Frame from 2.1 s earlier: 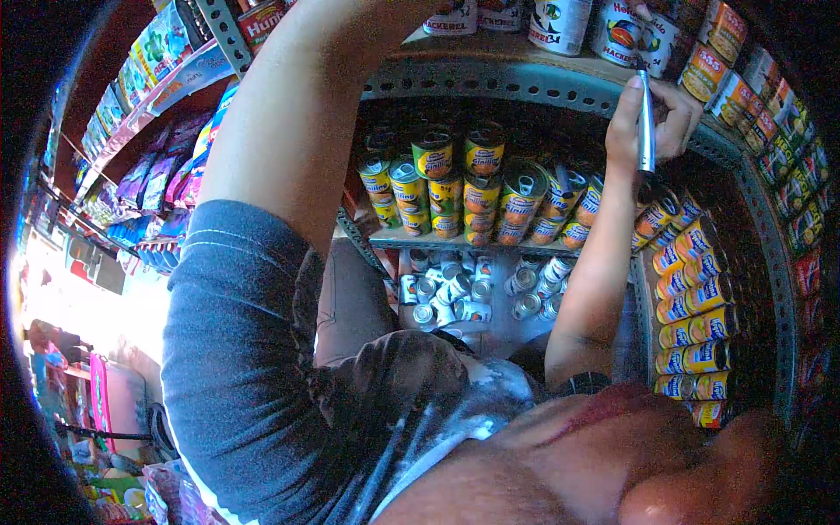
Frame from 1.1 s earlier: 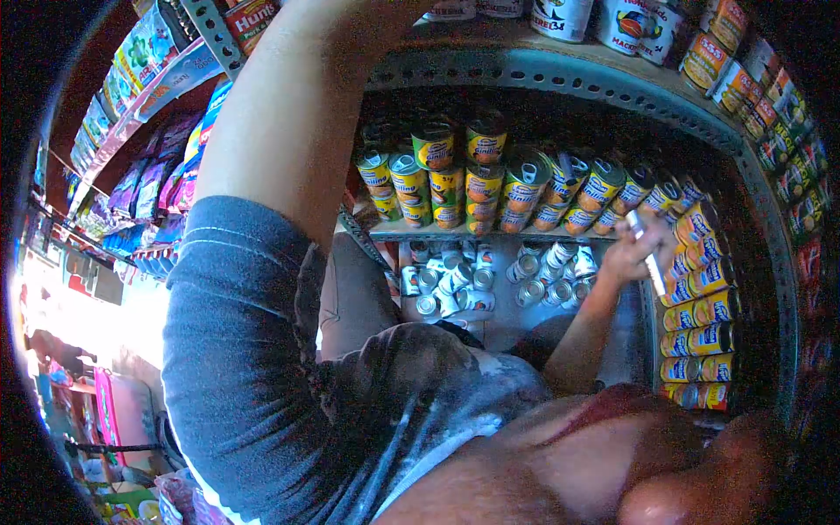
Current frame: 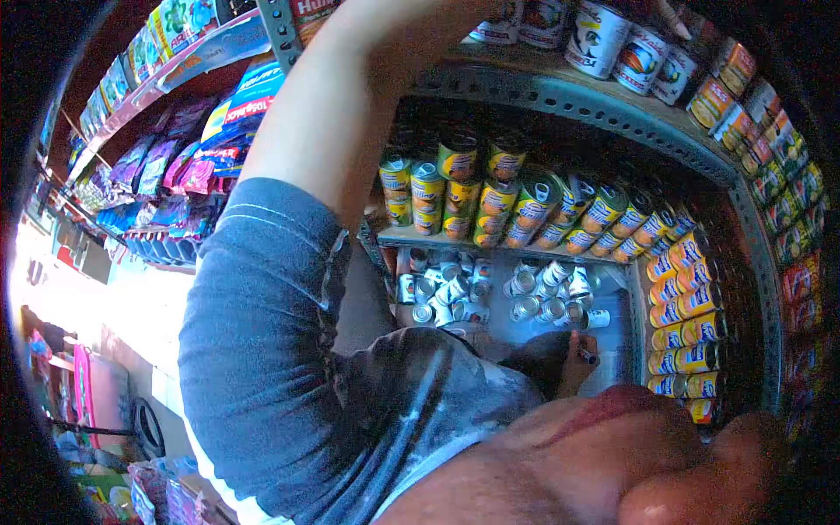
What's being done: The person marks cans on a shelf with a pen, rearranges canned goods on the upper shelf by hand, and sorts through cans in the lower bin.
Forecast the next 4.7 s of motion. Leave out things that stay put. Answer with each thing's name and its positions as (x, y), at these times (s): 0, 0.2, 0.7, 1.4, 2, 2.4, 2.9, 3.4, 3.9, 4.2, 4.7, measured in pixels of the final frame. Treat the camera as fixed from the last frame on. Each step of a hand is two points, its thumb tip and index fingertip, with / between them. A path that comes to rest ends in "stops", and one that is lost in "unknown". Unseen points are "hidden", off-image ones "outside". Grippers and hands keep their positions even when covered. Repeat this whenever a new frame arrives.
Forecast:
silver marker pen: (587, 354) (583, 346) (571, 336) (543, 339) (580, 205) outside (655, 1) (738, 119) (775, 267) (712, 468) (747, 445)
left hand: (685, 50)/(671, 13) (661, 30)/outside (467, 87)/(453, 36) (468, 108)/(451, 53) (467, 107)/(450, 52) (463, 110)/(449, 52) (461, 103)/(449, 51) (464, 111)/(450, 51) (464, 101)/(446, 51) (483, 105)/(465, 48) (487, 115)/(472, 55)
right hand: (576, 332)/(576, 343) (578, 330)/(578, 336) (566, 318)/(567, 318) (544, 323)/(554, 322) (625, 322)/(635, 321) outside outside outside (743, 230)/(749, 207) (732, 454)/(736, 455) (750, 432)/(757, 441)

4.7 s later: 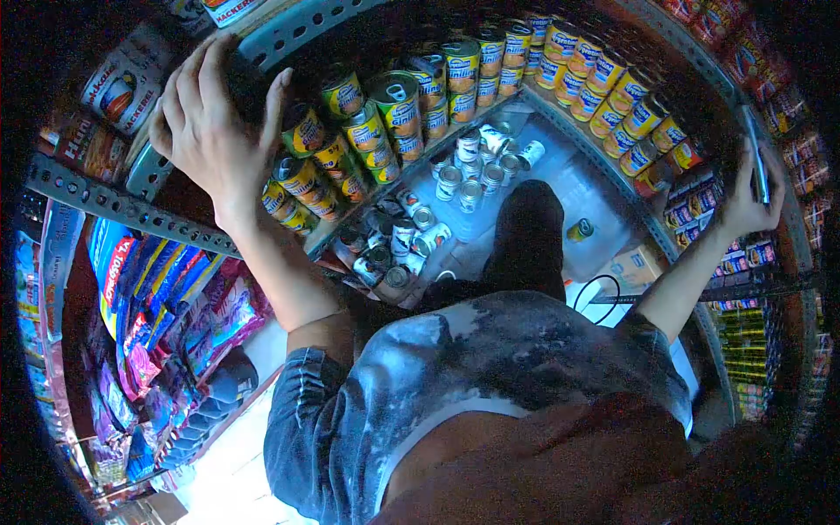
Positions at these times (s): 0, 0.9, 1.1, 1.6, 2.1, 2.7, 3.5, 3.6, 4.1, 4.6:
silver marker pen: (756, 155) (726, 69) (706, 53) (611, 117) hidden hidden hidden hidden hidden hidden
left hand: (286, 69)/(229, 35) (261, 68)/(191, 50) (261, 71)/(200, 46) (271, 74)/(221, 38) (277, 67)/(228, 30) (276, 63)/(232, 29) (260, 73)/(213, 44) (260, 75)/(211, 45) (253, 87)/(208, 51) (256, 91)/(208, 56)
right hand: (749, 142)/(761, 146) (728, 88)/(735, 70) (711, 78)/(721, 60) (618, 132)/(622, 116) (565, 117)/(571, 107) (534, 85)/(537, 77) (556, 25)/(560, 22) outside unknown

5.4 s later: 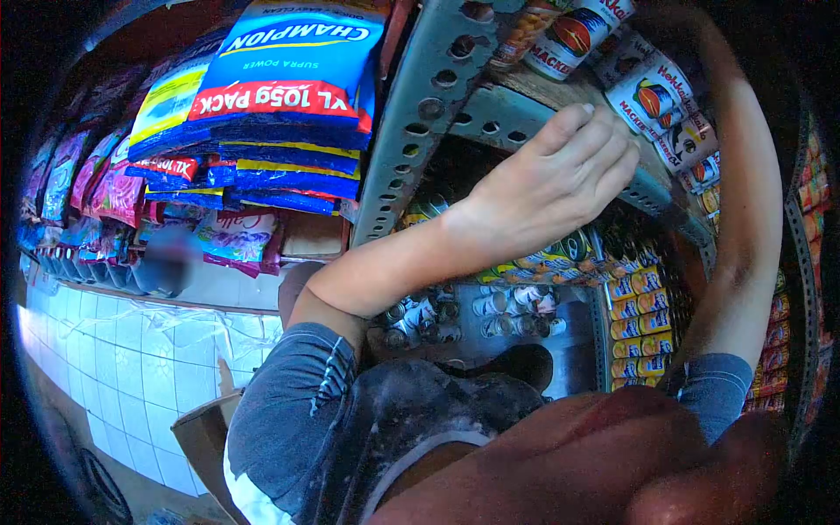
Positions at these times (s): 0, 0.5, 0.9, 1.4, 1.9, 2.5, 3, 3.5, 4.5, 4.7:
white Hokkaido mackerel can: (650, 96) (650, 96) (650, 96) (650, 96) (656, 95) (611, 52) (611, 41) (631, 40) stops
left hand: (589, 192)/(628, 145) (588, 191)/(626, 144) (587, 193)/(627, 145) (584, 204)/(632, 147) (587, 203)/(632, 145) (588, 205)/(633, 148) (589, 210)/(635, 150) stops

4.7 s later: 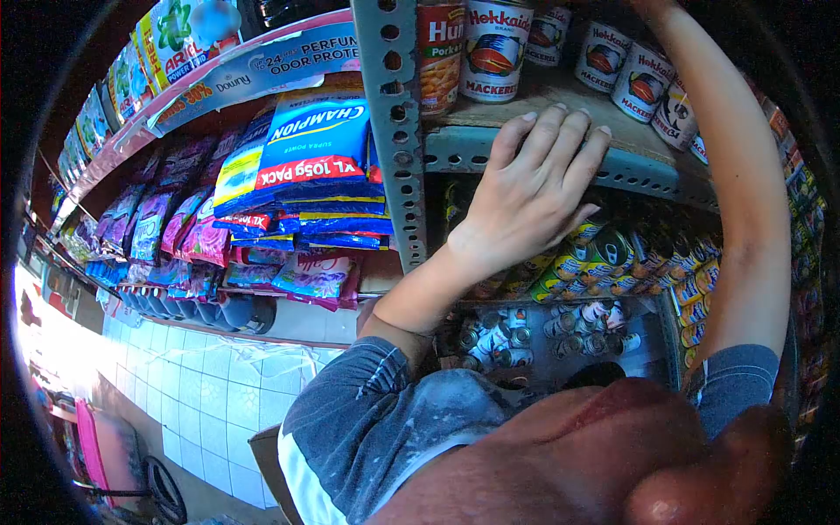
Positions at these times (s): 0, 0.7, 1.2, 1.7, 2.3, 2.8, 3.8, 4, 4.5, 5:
white Hokkaido mackerel can: (642, 83) (642, 83) (642, 83) (642, 83) (642, 83) (639, 83) (625, 80) (616, 80) (589, 75) (584, 74)
white Hokkaido mackerel can: (601, 56) (601, 57) (568, 58) (554, 52) (551, 55) (532, 62) stops

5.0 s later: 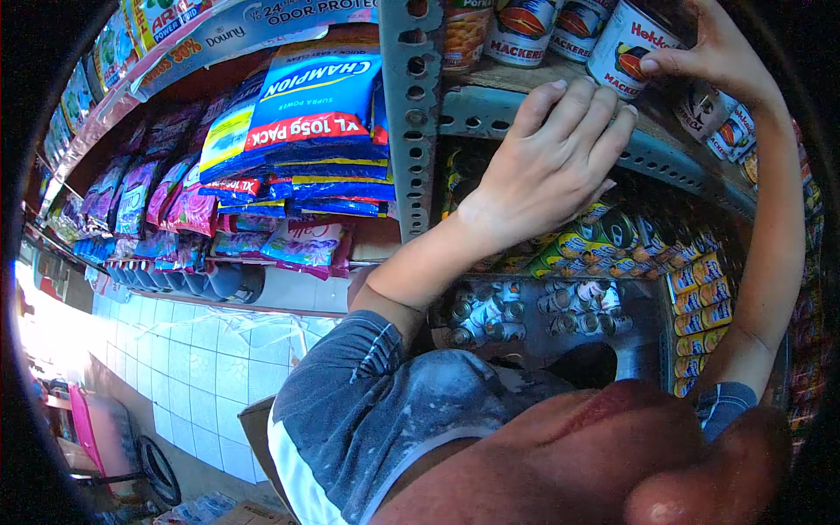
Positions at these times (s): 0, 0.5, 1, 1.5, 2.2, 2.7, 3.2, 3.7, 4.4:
left hand: (604, 181)/(627, 114) (596, 158)/(626, 113) stops
right hand: (635, 61)/outside (632, 57)/outside (621, 54)/outside (615, 50)/outside stops

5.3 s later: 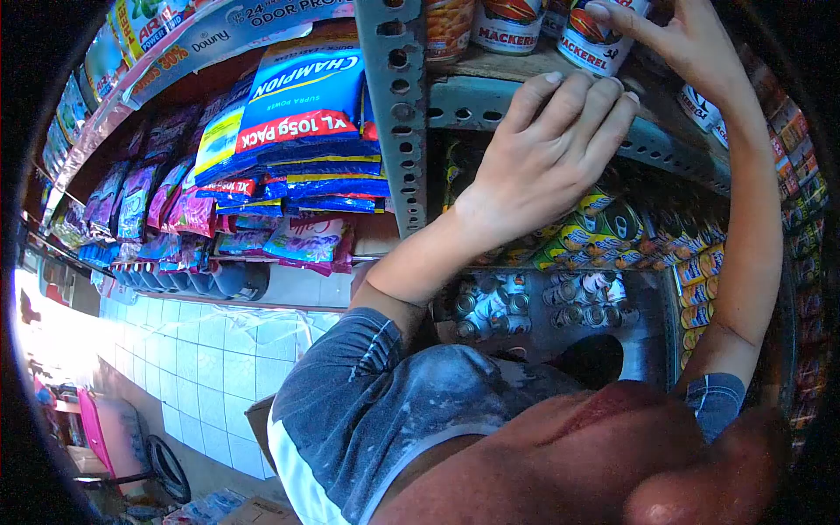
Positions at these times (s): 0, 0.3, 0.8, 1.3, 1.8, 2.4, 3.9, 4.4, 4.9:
white Hokkaido mackerel can: (601, 31) (602, 39) (602, 39) (602, 39) (602, 39) (602, 39) (602, 39) (602, 39) (585, 16)
left hand: (594, 141)/(626, 99) (593, 144)/(626, 100) (593, 143)/(628, 100) (602, 156)/(636, 108) (616, 168)/(658, 117) (649, 430)/(751, 457) unknown

